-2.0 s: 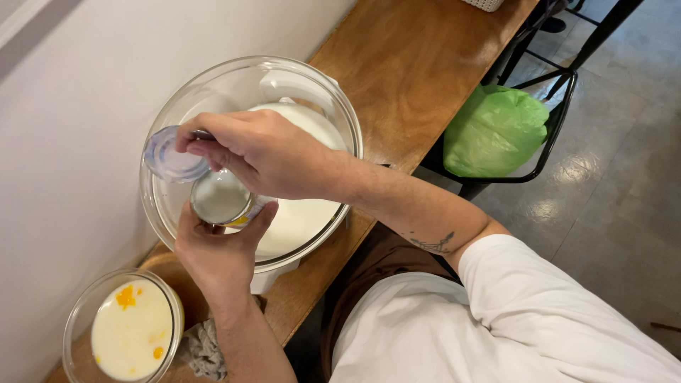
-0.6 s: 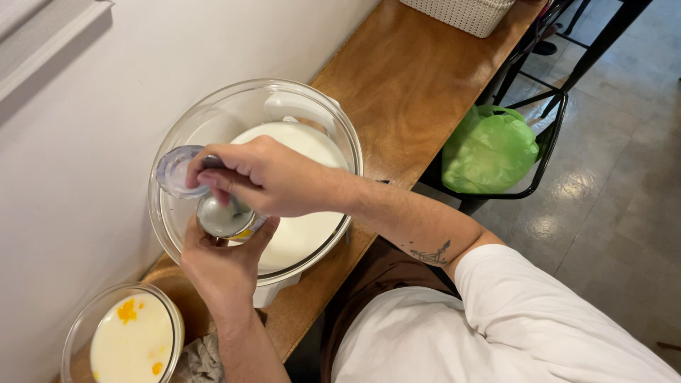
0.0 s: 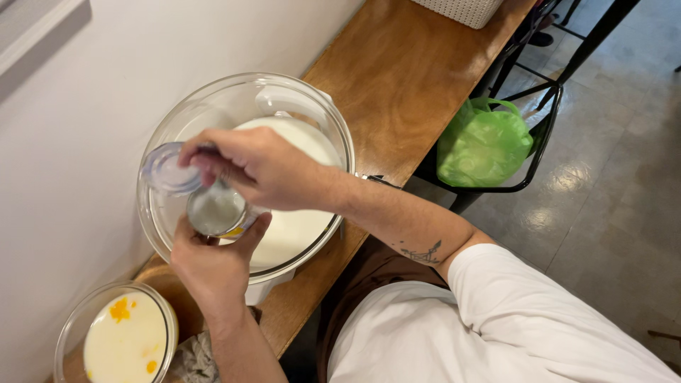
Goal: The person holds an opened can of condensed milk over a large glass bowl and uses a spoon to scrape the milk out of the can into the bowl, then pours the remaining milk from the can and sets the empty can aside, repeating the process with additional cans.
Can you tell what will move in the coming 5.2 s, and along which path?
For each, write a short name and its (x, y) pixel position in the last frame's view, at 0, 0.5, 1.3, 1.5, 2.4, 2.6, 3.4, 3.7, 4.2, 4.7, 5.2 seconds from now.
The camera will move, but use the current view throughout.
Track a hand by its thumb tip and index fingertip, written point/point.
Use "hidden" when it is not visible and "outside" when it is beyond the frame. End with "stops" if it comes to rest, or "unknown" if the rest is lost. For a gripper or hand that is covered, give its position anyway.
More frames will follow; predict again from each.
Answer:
open yellow-and-white milk can: (221, 213) (218, 216) (219, 212) (217, 215) (228, 203) (227, 203) (231, 208) (229, 205) (227, 203) (230, 199) (225, 209)
metal spoon: (215, 168) (209, 179) (212, 164) (202, 182) (230, 158) (228, 173) (233, 166) (231, 163) (221, 178) (233, 158) (214, 190)
left hand: (265, 216)/(221, 204) (262, 215)/(218, 204) (265, 214)/(218, 202) (263, 214)/(216, 201) (267, 210)/(210, 190) (266, 212)/(214, 190) (272, 215)/(225, 196) (271, 214)/(221, 193) (266, 211)/(210, 190) (267, 208)/(210, 190) (268, 208)/(220, 190)
right hand: (198, 166)/(185, 161) (194, 180)/(180, 183) (192, 165)/(177, 162) (191, 181)/(177, 179) (209, 140)/(202, 149) (213, 156)/(205, 167) (211, 158)/(197, 161) (207, 152)/(197, 159) (202, 162)/(205, 170) (218, 137)/(211, 147) (206, 187)/(195, 193)

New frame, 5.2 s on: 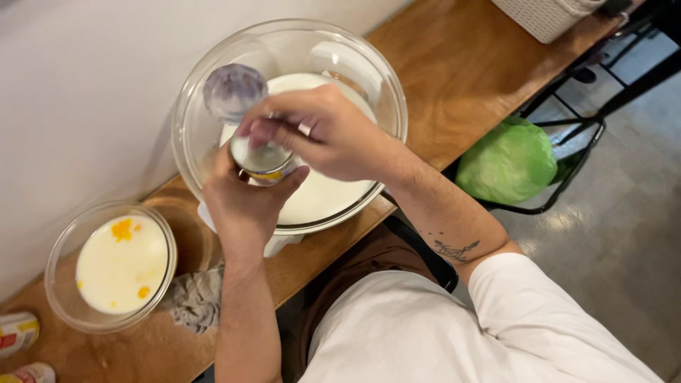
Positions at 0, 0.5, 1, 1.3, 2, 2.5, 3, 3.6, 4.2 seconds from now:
open yellow-and-white milk can: (264, 155) (259, 160) (264, 164) (259, 164) (255, 167) (262, 151) stops
metal spoon: (270, 130) (272, 123) (256, 110) (250, 107) (261, 132) (260, 111) (255, 119) (280, 119) (265, 124)
left hand: (307, 166)/(263, 134) (306, 174)/(265, 144) (307, 177)/(263, 151) (301, 177)/(257, 152) (302, 173)/(255, 144) (300, 169)/(256, 142) (301, 167)/(253, 137) stops
right hand: (263, 124)/(250, 127) (266, 125)/(257, 125) (239, 109)/(223, 99) (230, 118)/(219, 104) (243, 145)/(232, 130) (241, 102)/(237, 92) (248, 111)/(259, 108) (264, 109)/(253, 108) (259, 114)/(261, 109)

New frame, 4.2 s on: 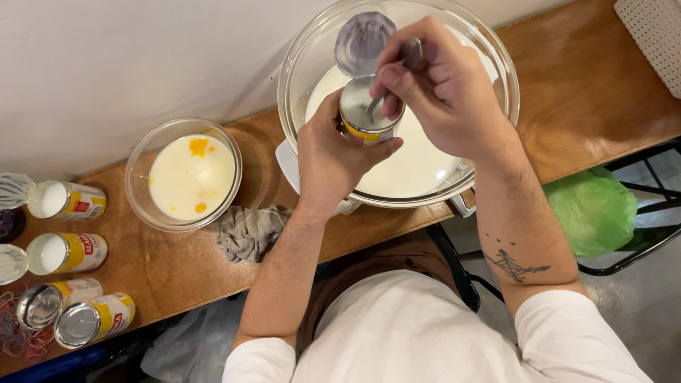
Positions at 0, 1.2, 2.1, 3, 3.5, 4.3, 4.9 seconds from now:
open yellow-and-white milk can: (369, 112) (369, 111) (361, 126) (366, 121) (366, 115) stops
metal spoon: (389, 83) (426, 85) (394, 83) (411, 72) (396, 89) (410, 81) (404, 88)
left hand: (399, 141)/(359, 92) (400, 139)/(365, 91) (397, 155)/(364, 116) (397, 148)/(363, 105) (395, 144)/(357, 94) stops
right hand: (388, 70)/(393, 66) (432, 80)/(452, 75) (387, 71)/(376, 48) (412, 50)/(398, 36) (399, 69)/(382, 64) (416, 54)/(400, 55) (402, 63)/(388, 63)

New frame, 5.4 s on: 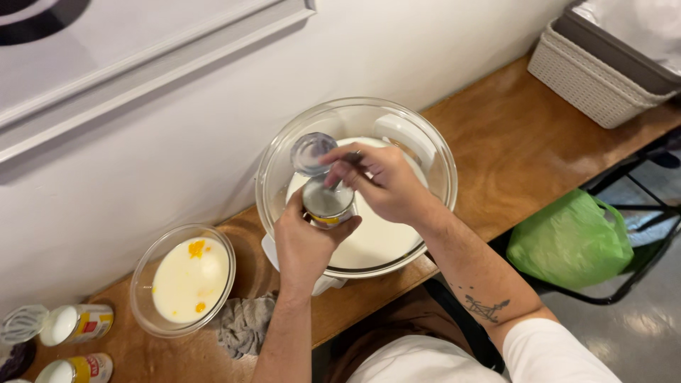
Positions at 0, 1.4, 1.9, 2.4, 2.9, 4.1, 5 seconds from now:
metal spoon: (343, 172) (346, 180) (355, 163) (342, 177) (352, 175) (348, 169) (350, 166)
right hand: (339, 167)/(326, 162) (341, 168)/(330, 169) (353, 149)/(342, 148) (341, 172)/(330, 168) (342, 165)/(330, 163) (348, 158)/(338, 160) (348, 154)/(337, 150)

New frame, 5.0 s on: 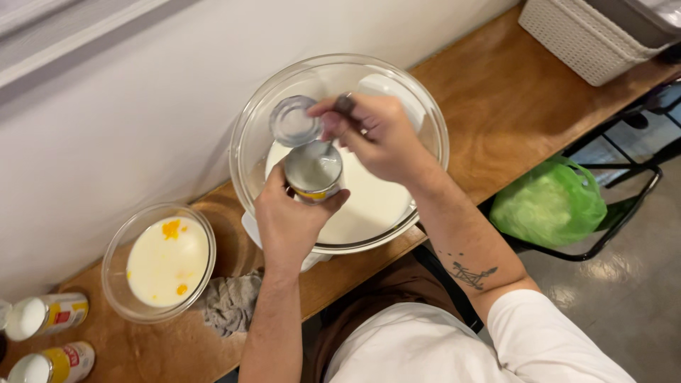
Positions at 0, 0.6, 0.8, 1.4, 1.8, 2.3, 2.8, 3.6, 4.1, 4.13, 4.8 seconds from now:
metal spoon: (333, 133) (334, 134) (319, 148) (318, 145) (327, 144) (327, 132) (312, 143) (332, 130) (322, 127) (321, 132) (327, 139)
left hand: (346, 192)/(308, 160) (344, 191)/(304, 162) (345, 186)/(307, 154) (345, 188)/(309, 158) (344, 188)/(305, 157) (344, 193)/(310, 164) (345, 192)/(309, 162) (343, 186)/(306, 158) (344, 186)/(303, 153) stops
right hand: (330, 119)/(317, 115) (323, 121)/(311, 115) (313, 145)/(297, 140) (318, 143)/(297, 130) (315, 140)/(296, 118) (315, 128)/(303, 104) (305, 138)/(292, 106) (315, 112)/(310, 104) (318, 110)/(312, 99) (317, 113)/(312, 103) (333, 128)/(344, 113)

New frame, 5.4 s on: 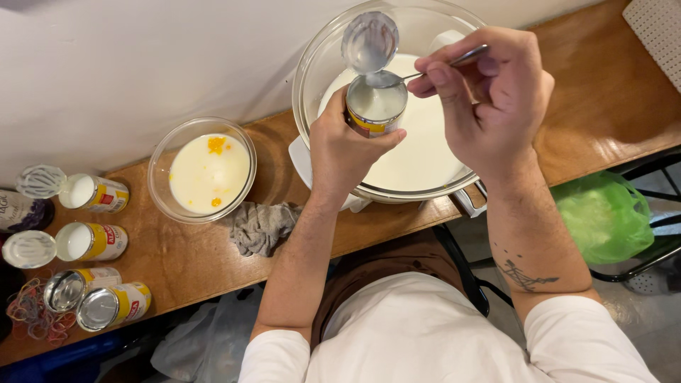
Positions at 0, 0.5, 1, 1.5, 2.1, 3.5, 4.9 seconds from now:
metal spoon: (424, 71) (394, 64) (393, 62) (388, 66) (383, 71) (401, 60) (409, 55)
right hand: (431, 59)/(454, 48) (400, 40)/(403, 13) (397, 39)/(388, 32) (382, 44)/(389, 41) (380, 71)/(373, 43) (534, 107)/(559, 100) (420, 4)/(426, 17)

